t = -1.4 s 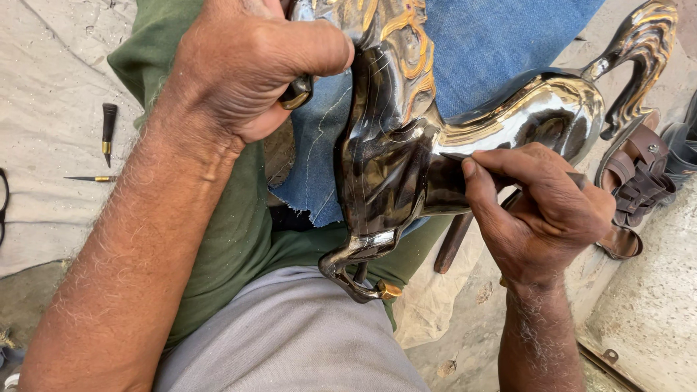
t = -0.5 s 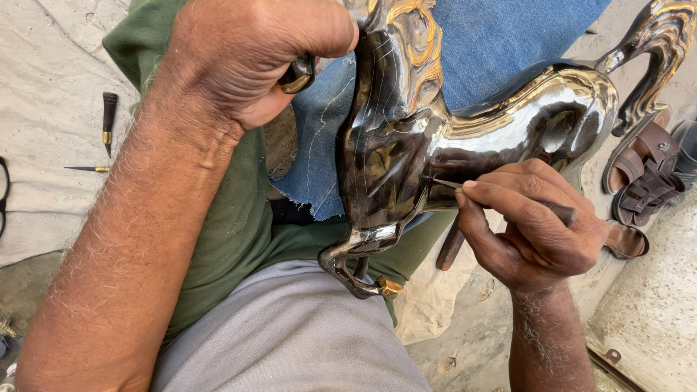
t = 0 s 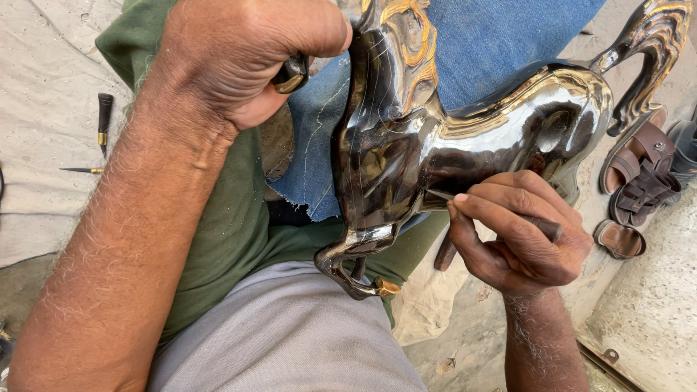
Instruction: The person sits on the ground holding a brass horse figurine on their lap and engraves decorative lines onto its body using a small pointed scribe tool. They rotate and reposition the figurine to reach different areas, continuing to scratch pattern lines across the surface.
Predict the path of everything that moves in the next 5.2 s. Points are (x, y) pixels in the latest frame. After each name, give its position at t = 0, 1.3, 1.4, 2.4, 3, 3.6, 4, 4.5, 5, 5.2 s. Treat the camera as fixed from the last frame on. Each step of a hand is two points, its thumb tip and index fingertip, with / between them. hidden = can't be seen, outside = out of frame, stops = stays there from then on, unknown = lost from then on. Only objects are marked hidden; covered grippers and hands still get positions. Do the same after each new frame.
dark brass horse figurine: (457, 152) (443, 170) (444, 170) (440, 164) (444, 162) (434, 163) (433, 168) (431, 177) stops
pointed scribe tool: (492, 210) (475, 218) (477, 212) (481, 194) (486, 173) (484, 163) (484, 166) (481, 184) (477, 186) (477, 191)
left hand: (339, 43)/(300, 40) (299, 108)/outside (305, 106)/outside (303, 126)/(267, 17) (305, 130)/(269, 18) (304, 131)/(270, 21) (306, 130)/(269, 30) (307, 135)/(276, 48) stops
right hand: (454, 194)/(468, 196) (451, 214)/(472, 205) (453, 208)/(476, 196) (457, 188)/(475, 176) (458, 167)/(474, 153) (456, 155)/(468, 147) (456, 163)/(465, 151) (449, 188)/(457, 181) (444, 191)/(450, 184) (444, 198)/(451, 194)

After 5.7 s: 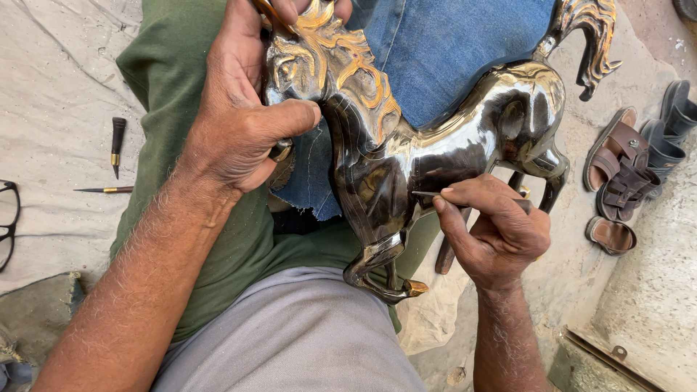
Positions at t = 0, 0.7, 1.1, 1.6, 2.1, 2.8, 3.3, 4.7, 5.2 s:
pointed scribe tool: (470, 199) (466, 196) (469, 202) (466, 235) (467, 238) (459, 239) (460, 246) (443, 265) (450, 246)
left hand: (314, 119)/(296, 34) (314, 121)/(293, 34) (316, 115)/(301, 17) (315, 114)/(303, 28) (317, 113)/(295, 52) (315, 120)/(295, 95) (305, 119)/(280, 90) (315, 111)/(306, 64) (312, 113)/(287, 46)
right hand: (441, 196)/(453, 191) (437, 194)/(447, 189) (438, 200)/(451, 195) (440, 231)/(455, 227) (443, 224)/(452, 221) (435, 223)/(445, 221) (435, 232)/(445, 232) (418, 244)/(427, 246) (428, 231)/(435, 228)

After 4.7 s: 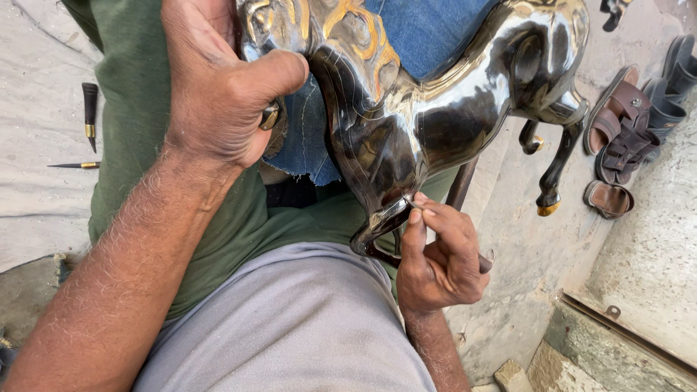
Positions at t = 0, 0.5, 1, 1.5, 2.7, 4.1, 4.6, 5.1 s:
dark brass horse figurine: (439, 112) (438, 108) (430, 88) (424, 86) (425, 95) (429, 103) stops
pointed scribe tool: (446, 232) (453, 212) (463, 118) (467, 115) (472, 148) (458, 148) (454, 152) (453, 171)
left hand: (304, 65)/(290, 5) (301, 67)/outside (305, 70)/outside (311, 68)/outside (312, 64)/outside (316, 66)/outside (319, 65)/outside (321, 62)/outside
right hand: (419, 211)/(429, 213) (430, 197)/(437, 194) (441, 110)/(452, 99) (447, 106)/(456, 98) (448, 145)/(461, 133) (431, 137)/(443, 129) (421, 148)/(432, 142) (417, 166)/(428, 161)

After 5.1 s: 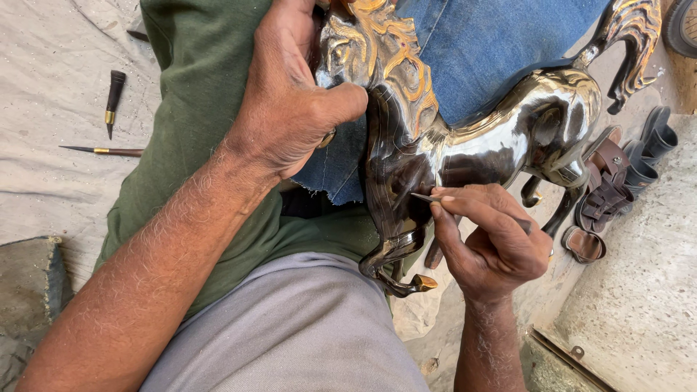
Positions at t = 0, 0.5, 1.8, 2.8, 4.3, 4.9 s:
pointed scribe tool: (469, 210) (467, 207) (464, 229) (467, 221) (501, 169) (497, 166)
left hand: (365, 96)/(363, 17) (363, 95)/(367, 19) (364, 94)/(367, 36) (356, 96)/(334, 8) (360, 97)/(360, 29) (359, 97)/(358, 18)
right hand: (435, 200)/(448, 198) (434, 198)/(448, 195) (423, 228)/(433, 220) (436, 253)/(433, 232) (471, 162)/(482, 155) (470, 156)/(481, 151)

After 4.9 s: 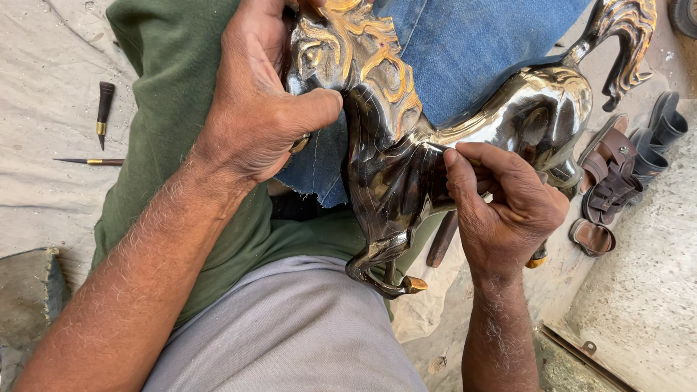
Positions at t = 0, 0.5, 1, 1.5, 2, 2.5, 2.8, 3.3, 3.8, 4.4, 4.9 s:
pointed scribe tool: (481, 162) (477, 168) (478, 172) (476, 183) (475, 205) (474, 206) (481, 217) (463, 238) (458, 240) (457, 246) (452, 251)
left hand: (337, 98)/(329, 20) (336, 98)/(338, 27) (336, 100)/(334, 26) (336, 97)/(333, 19) (334, 97)/(337, 19) (331, 99)/(328, 23) (334, 98)/(332, 23) (334, 101)/(327, 47) (333, 102)/(324, 62) (331, 101)/(313, 84) (333, 102)/(322, 59)
right hand: (454, 153)/(464, 148) (448, 166)/(461, 157) (447, 172)/(456, 166) (445, 186)/(453, 182) (444, 199)/(458, 195) (442, 201)/(457, 198) (454, 209)/(465, 206) (439, 229)/(459, 223) (432, 225)/(448, 223) (430, 230)/(443, 232) (423, 234)/(437, 238)

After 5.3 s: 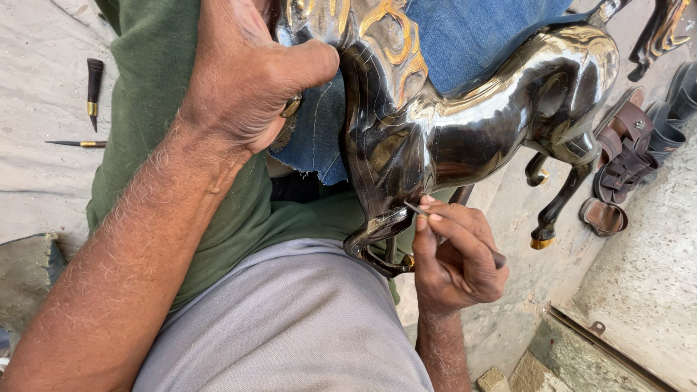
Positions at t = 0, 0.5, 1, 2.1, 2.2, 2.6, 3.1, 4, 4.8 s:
dark brass horse figurine: (456, 125) (458, 120) (453, 111) (453, 115) stops
pointed scribe tool: (454, 231) (480, 162) (479, 144) (476, 171) (473, 177) (469, 170) (468, 171) (459, 185) (454, 196)
left hand: (337, 60)/(319, 13) (337, 53)/outside (340, 60)/outside (342, 58)/outside (344, 61)/outside (344, 58)/outside (345, 61)/outside (346, 60)/outside (348, 58)/outside
right hand: (422, 216)/(436, 218) (457, 159)/(482, 146) (460, 132)/(473, 123) (451, 160)/(462, 156) (445, 169)/(456, 165) (440, 160)/(455, 153) (437, 160)/(449, 156) (421, 180)/(437, 177) (418, 191)/(433, 189)

